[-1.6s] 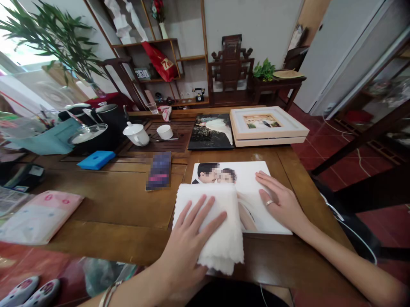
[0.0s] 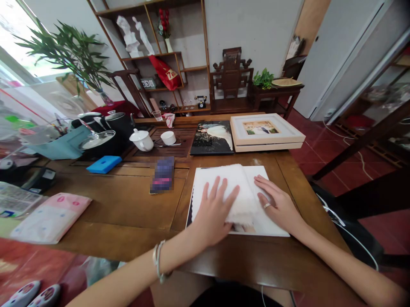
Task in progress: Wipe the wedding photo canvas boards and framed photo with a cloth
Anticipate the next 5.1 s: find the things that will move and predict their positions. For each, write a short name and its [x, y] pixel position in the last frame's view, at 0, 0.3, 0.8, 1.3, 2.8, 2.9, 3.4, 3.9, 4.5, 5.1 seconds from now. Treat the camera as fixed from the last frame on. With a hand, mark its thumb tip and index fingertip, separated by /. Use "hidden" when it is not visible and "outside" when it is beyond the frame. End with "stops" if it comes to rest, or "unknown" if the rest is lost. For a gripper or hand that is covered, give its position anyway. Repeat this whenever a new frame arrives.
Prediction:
white cleaning cloth: [223, 193] [234, 215] [234, 180] [251, 219] [240, 173] [242, 178] [229, 199] [227, 187] [207, 175] [209, 229]
left hand: [228, 222]/[238, 189] [236, 249]/[250, 207] [243, 204]/[245, 175] [276, 258]/[263, 210] [239, 188]/[254, 175] [242, 199]/[253, 181] [233, 225]/[242, 196] [231, 214]/[243, 185] [206, 192]/[219, 171] [191, 265]/[225, 222]
right hand: [259, 194]/[252, 182] [259, 194]/[251, 182] [263, 196]/[251, 181] [262, 196]/[256, 180] [266, 190]/[260, 177] [266, 192]/[260, 176] [263, 191]/[255, 182] stops

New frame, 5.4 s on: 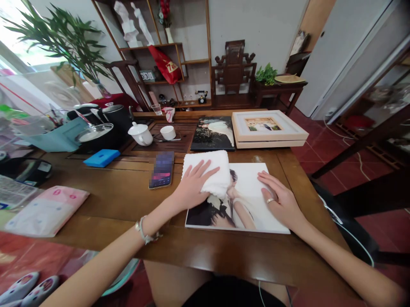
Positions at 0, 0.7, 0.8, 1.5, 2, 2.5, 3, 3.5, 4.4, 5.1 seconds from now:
white cleaning cloth: [206, 173] [224, 201] [222, 184] [239, 217] [236, 171] [247, 221] [240, 182] [238, 188] [237, 183] [238, 173]
left hand: [203, 190]/[218, 169] [221, 230]/[242, 197] [221, 207]/[237, 181] [240, 253]/[258, 213] [243, 193]/[248, 168] [263, 260]/[264, 211] [254, 208]/[252, 175] [243, 218]/[253, 186] [247, 210]/[250, 178] [245, 195]/[250, 168]

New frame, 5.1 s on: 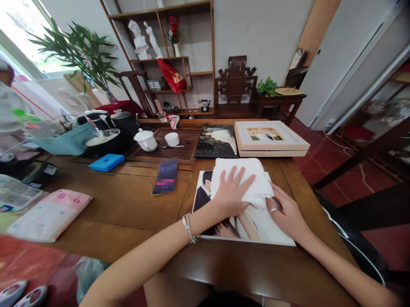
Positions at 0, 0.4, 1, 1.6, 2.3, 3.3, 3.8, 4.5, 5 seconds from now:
white cleaning cloth: [241, 181] [243, 234] [221, 180] [211, 186] [206, 216] [210, 200] [216, 186] [239, 207] [242, 189]
left hand: [248, 203]/[253, 177] [251, 276]/[263, 225] [222, 199]/[234, 176] [212, 207]/[224, 183] [193, 246]/[221, 211] [206, 226]/[225, 197] [218, 206]/[229, 182] [244, 240]/[254, 203] [254, 218]/[254, 185]

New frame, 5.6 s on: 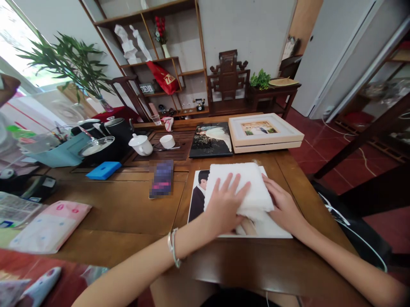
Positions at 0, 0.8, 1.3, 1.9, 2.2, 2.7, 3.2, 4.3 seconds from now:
white cleaning cloth: [237, 188] [238, 181] [239, 204] [238, 223] [233, 207] [235, 201] [225, 182] [234, 201]
left hand: [242, 214]/[249, 184] [232, 203]/[252, 183] [250, 235]/[252, 197] [250, 262]/[253, 213] [244, 238]/[247, 199] [246, 232]/[248, 195] [227, 203]/[235, 178] [234, 228]/[248, 196]

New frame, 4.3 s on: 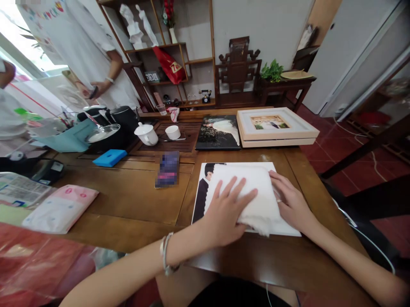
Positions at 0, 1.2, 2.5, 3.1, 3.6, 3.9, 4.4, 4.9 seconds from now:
white cleaning cloth: [241, 195] [217, 171] [249, 190] [246, 181] [204, 228] [175, 214] [154, 218] [154, 218]
left hand: [241, 222]/[256, 191] [222, 189]/[229, 166] [256, 219]/[259, 184] [245, 207]/[260, 180] [186, 261]/[222, 223] [164, 239]/[189, 211] [195, 269]/[197, 225] [198, 215]/[191, 194]

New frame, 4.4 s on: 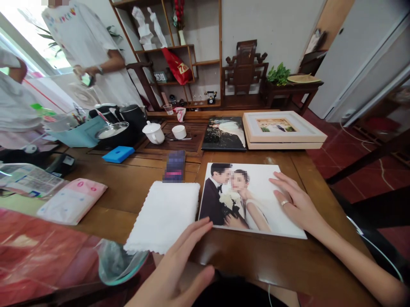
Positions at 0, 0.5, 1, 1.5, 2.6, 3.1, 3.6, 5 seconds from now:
white wedding photo canvas board with yellow stand: [247, 198] [248, 197] [253, 194] [321, 154] [247, 195] [246, 193] stops
left hand: [202, 265]/[204, 223] [205, 213]/[197, 193] [193, 209]/[189, 187] [234, 219]/[227, 193] [219, 183]/[216, 185] [221, 188]/[212, 180] unknown
right hand: [275, 191]/[268, 182] [274, 191]/[265, 182] [244, 227]/[227, 207] [338, 179]/[350, 161] [283, 194]/[282, 183] [277, 194]/[282, 190] [276, 193]/[283, 191] [275, 191]/[270, 182]

